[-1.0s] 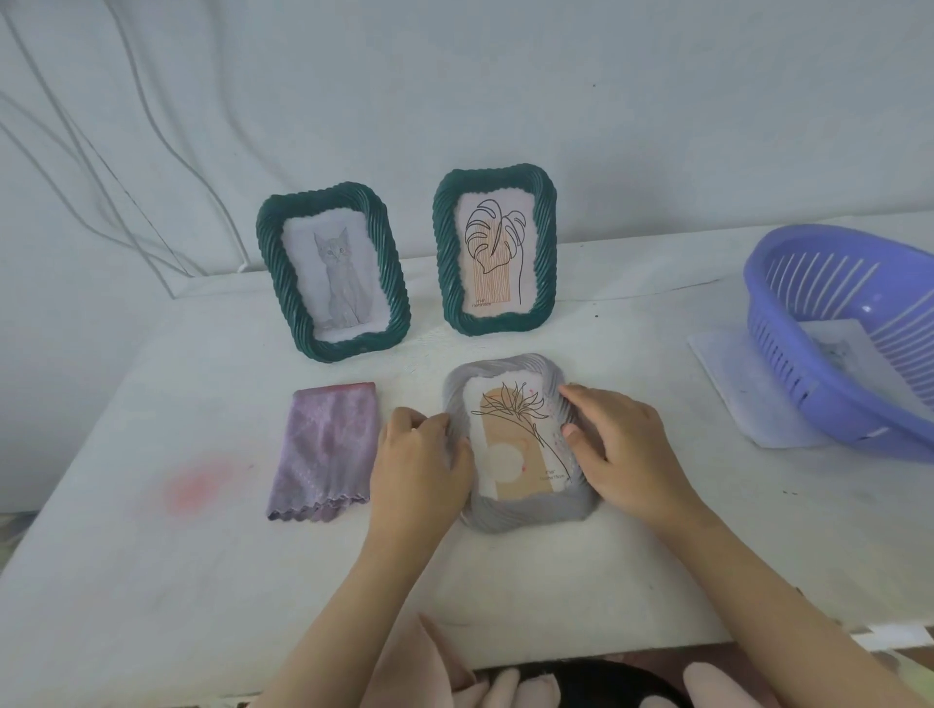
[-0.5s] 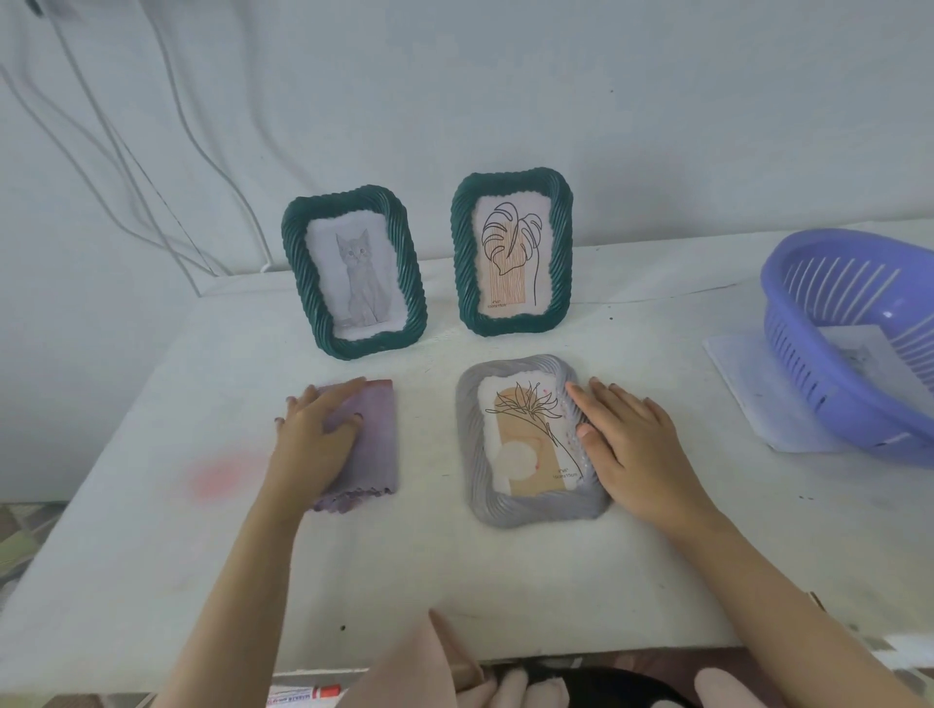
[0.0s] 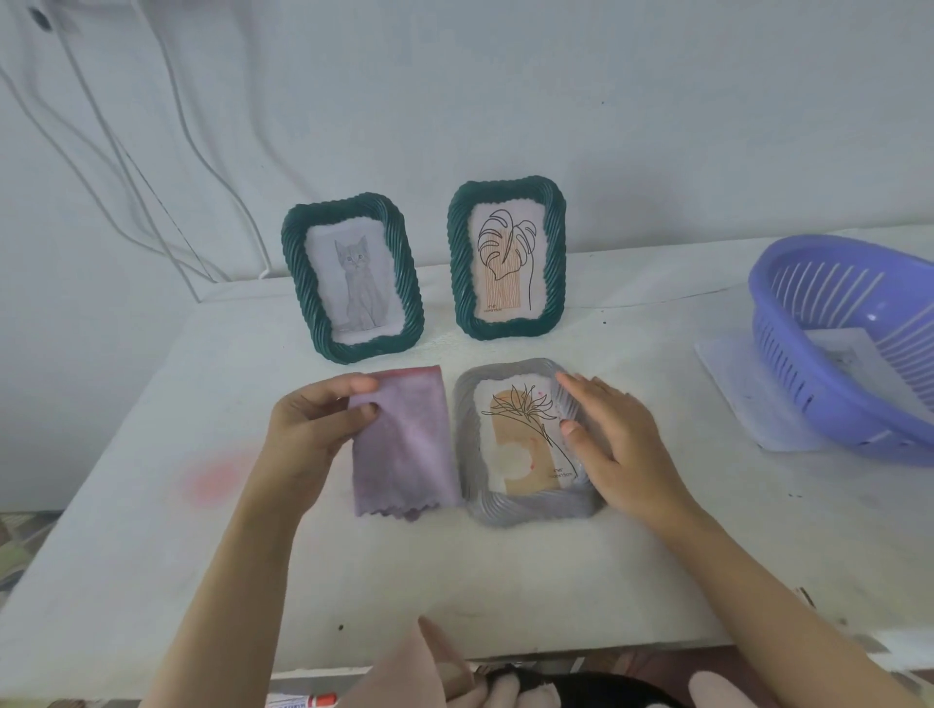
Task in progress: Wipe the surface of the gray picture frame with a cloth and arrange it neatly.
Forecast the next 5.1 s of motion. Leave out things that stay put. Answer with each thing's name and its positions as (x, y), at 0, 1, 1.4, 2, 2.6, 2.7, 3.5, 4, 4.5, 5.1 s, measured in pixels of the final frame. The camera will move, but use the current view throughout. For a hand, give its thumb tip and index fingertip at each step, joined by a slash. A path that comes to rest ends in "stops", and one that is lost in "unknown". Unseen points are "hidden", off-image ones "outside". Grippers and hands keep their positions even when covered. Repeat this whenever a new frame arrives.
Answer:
gray picture frame: (527, 442) (527, 442) (527, 442) (527, 442) (527, 442) (527, 442) (527, 442) (527, 442) (542, 438) (577, 427)
purple cloth: (404, 441) (525, 420) (510, 445) (530, 397) (537, 438) (529, 406) (506, 473) (360, 451) (337, 453) (337, 453)
left hand: (386, 407)/(376, 387) (499, 502)/(466, 401) (496, 496)/(464, 398) (499, 497)/(465, 400) (499, 499)/(466, 401) (502, 502)/(467, 402) (460, 441)/(448, 405) (319, 425)/(308, 380) (468, 443)/(460, 396) (507, 424)/(485, 341)
right hand: (562, 418)/(553, 370) (511, 455)/(507, 388) (512, 469)/(486, 439) (526, 401)/(505, 381) (541, 443)/(525, 423) (524, 415)/(510, 387) (556, 408)/(515, 409) (589, 433)/(560, 408) (598, 430)/(573, 385) (628, 434)/(656, 373)

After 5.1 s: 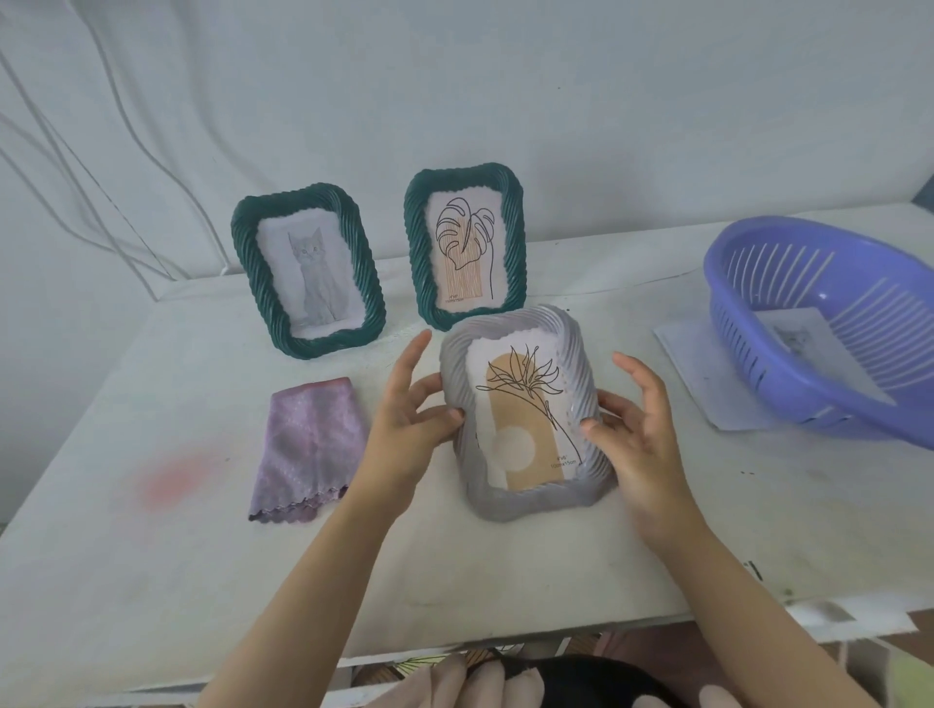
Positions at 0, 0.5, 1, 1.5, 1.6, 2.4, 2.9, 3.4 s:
gray picture frame: (525, 413) (551, 388) (579, 340) (593, 317) (593, 293) (609, 229) stops
left hand: (460, 413)/(437, 331) (478, 390)/(472, 311) (503, 349)/(495, 262) (514, 332)/(506, 247) (514, 314)/(513, 230) (549, 247)/(551, 171) (546, 252)/(546, 185) (567, 278)/(595, 225)
right hand: (583, 419)/(606, 356) (652, 339)/(633, 285) (694, 288)/(672, 237) (695, 255)/(671, 216) (690, 231)/(674, 197) (673, 183)/(651, 167) (662, 198)/(662, 186) (650, 271)/(669, 223)

